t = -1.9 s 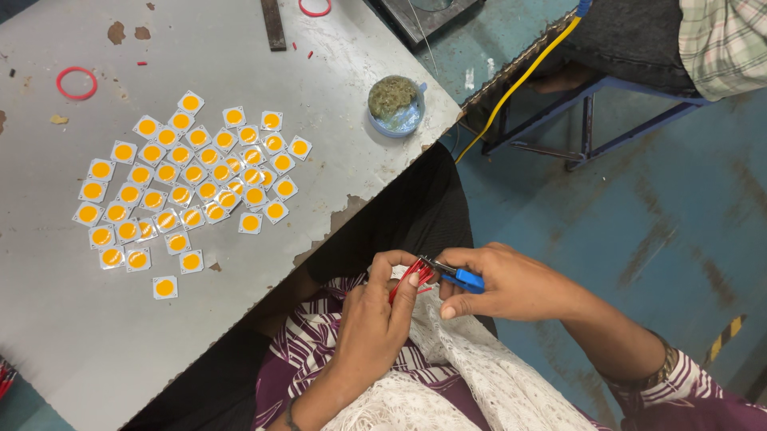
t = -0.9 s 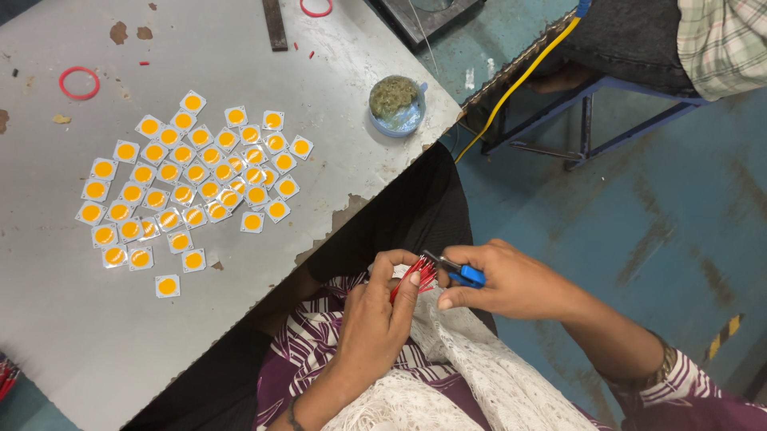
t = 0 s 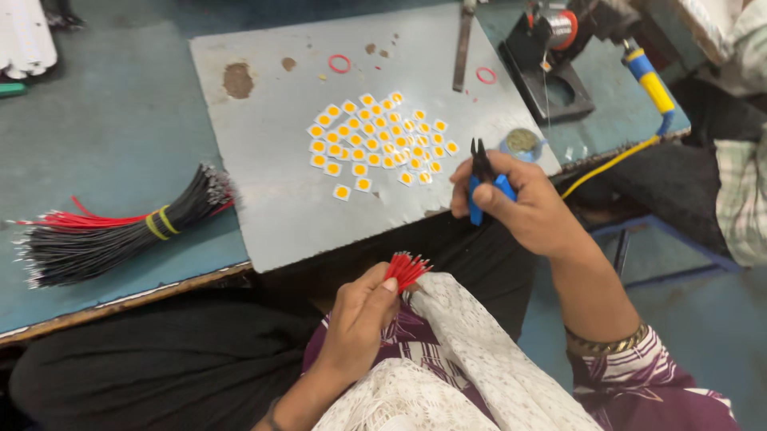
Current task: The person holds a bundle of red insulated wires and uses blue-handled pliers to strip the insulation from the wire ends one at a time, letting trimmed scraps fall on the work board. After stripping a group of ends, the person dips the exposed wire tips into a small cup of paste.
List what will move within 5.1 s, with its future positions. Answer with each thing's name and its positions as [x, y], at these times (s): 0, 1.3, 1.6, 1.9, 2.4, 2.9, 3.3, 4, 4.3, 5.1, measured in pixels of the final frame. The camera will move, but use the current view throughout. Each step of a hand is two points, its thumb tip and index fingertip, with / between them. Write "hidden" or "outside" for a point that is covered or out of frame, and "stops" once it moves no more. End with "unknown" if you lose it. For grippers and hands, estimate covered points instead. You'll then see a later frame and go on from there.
small bundle of red wires: [400, 274] hidden hidden [340, 141] [336, 117] [351, 121] [357, 124] [362, 124] [361, 124] [353, 130]
blue-handled pliers: [485, 186] [348, 43] stops
right hand: [476, 191]/[456, 181] [366, 188]/[348, 162] [407, 194]/[387, 179] [375, 138]/[337, 126] [341, 118]/[315, 113] [352, 132]/[349, 87] [361, 131]/[356, 91] [364, 126]/[354, 95] [367, 124]/[364, 77] [364, 124]/[365, 82]

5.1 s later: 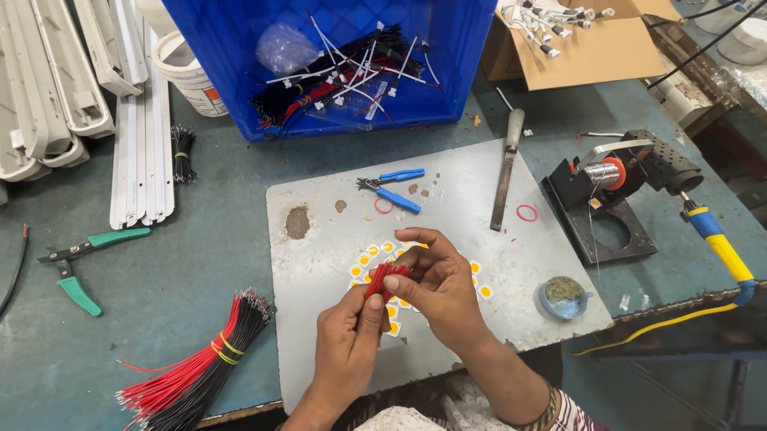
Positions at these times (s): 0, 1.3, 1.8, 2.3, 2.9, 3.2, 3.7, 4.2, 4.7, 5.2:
small bundle of red wires: [381, 283] [378, 282] [373, 283] [371, 286] [377, 289] [374, 304] [337, 319] [405, 356] [416, 353] [418, 353]
small blue cup of paste: [562, 298] [562, 298] [562, 298] [562, 298] [562, 298] [562, 298] [562, 298] [531, 303] [450, 332] [444, 334]
left hand: [377, 296]/[389, 305] [379, 297]/[390, 304] [373, 298]/[387, 298] [370, 300]/[383, 304] [375, 303]/[381, 319] [374, 317]/[379, 316] [335, 326]/[340, 330] [395, 357]/[394, 367] [407, 349]/[388, 380] [405, 348]/[395, 377]
right hand: [390, 282]/[396, 237] [387, 282]/[384, 251] [389, 286]/[395, 241] [391, 279]/[395, 244] [383, 294]/[383, 252] [381, 298]/[375, 273] [482, 334]/[527, 289] [502, 322]/[572, 278] [435, 354]/[496, 300] [439, 352]/[478, 312]

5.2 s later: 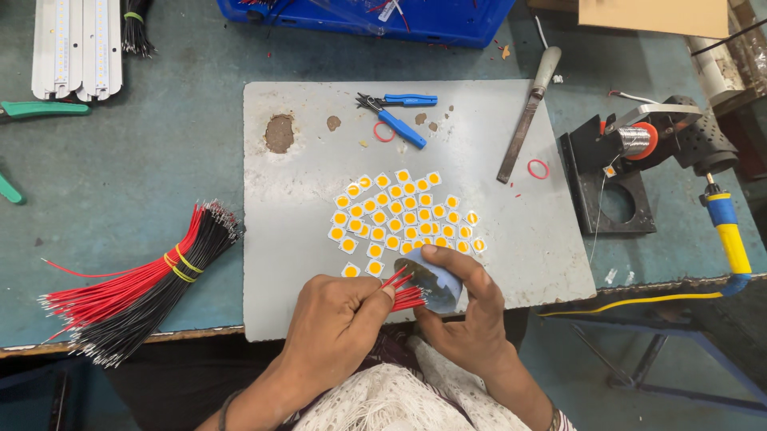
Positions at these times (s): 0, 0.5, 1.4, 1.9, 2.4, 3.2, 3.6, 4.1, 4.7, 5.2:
small bundle of red wires: [398, 297] [400, 293] [334, 283] [332, 281] [330, 282] [362, 288] [369, 290] [371, 293] [374, 292] [378, 287]
small blue cup of paste: [430, 281] [438, 273] [452, 265] [443, 264] [441, 262] [438, 263] [435, 271] [434, 272] [429, 279] [425, 283]
left hand: [386, 290]/[370, 317] [390, 285]/[371, 315] [373, 296]/[391, 258] [379, 286]/[392, 252] [382, 287]/[395, 254] [360, 286]/[358, 288] [364, 287]/[360, 298] [366, 286]/[352, 306] [372, 282]/[360, 305] [375, 278]/[363, 302]
right hand: [417, 297]/[477, 266] [423, 293]/[474, 249] [435, 295]/[529, 208] [427, 298]/[517, 205] [426, 296]/[516, 202] [419, 294]/[514, 221] [415, 299]/[508, 231] [414, 300]/[508, 236] [409, 305]/[501, 247] [405, 307]/[495, 254]

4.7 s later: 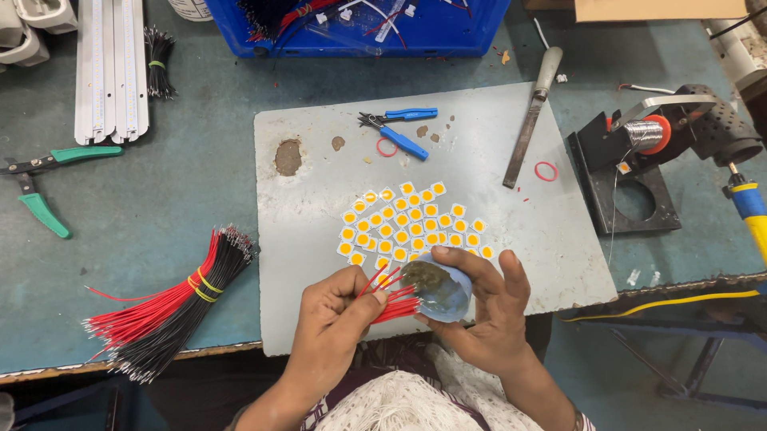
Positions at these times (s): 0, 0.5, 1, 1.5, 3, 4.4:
right hand: [420, 317]/[505, 253] [416, 320]/[499, 261] [419, 317]/[503, 261] [429, 307]/[514, 251] [425, 321]/[511, 263] [415, 319]/[500, 276]

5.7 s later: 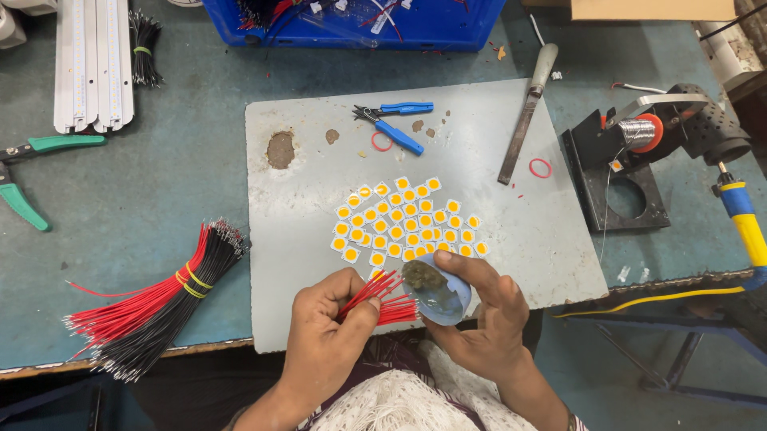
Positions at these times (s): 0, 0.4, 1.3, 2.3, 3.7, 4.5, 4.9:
small bundle of red wires: [374, 304] [372, 303] [375, 305] [371, 306] [372, 316] [367, 300] [357, 303]
small blue cup of paste: [435, 291] [439, 290] [433, 306] [443, 300] [435, 303] [453, 291] [444, 291]
right hand: [419, 311]/[506, 277] [420, 313]/[512, 272] [412, 326]/[508, 291] [420, 322]/[520, 288] [414, 317]/[499, 295] [433, 309]/[533, 278] [424, 312]/[520, 273]

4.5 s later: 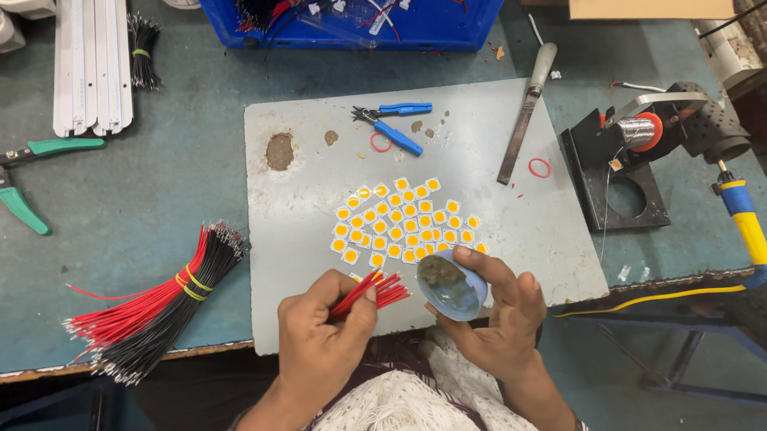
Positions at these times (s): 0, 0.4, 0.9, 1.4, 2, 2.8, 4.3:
small bundle of red wires: [366, 297] [357, 300] [348, 311] [355, 310] [356, 306] [358, 304] [363, 303]
small blue cup of paste: [451, 286] [442, 287] [418, 299] [415, 306] [428, 295] [435, 294] [464, 281]
left hand: [370, 294]/[361, 308] [358, 301]/[355, 310] [347, 312]/[340, 328] [354, 309]/[335, 329] [357, 307]/[339, 325] [360, 304]/[348, 321] [365, 304]/[362, 309]
right hand: [432, 305]/[529, 271] [423, 309]/[515, 266] [401, 323]/[487, 278] [401, 328]/[490, 287] [412, 312]/[496, 281] [417, 315]/[508, 273] [442, 308]/[550, 256]

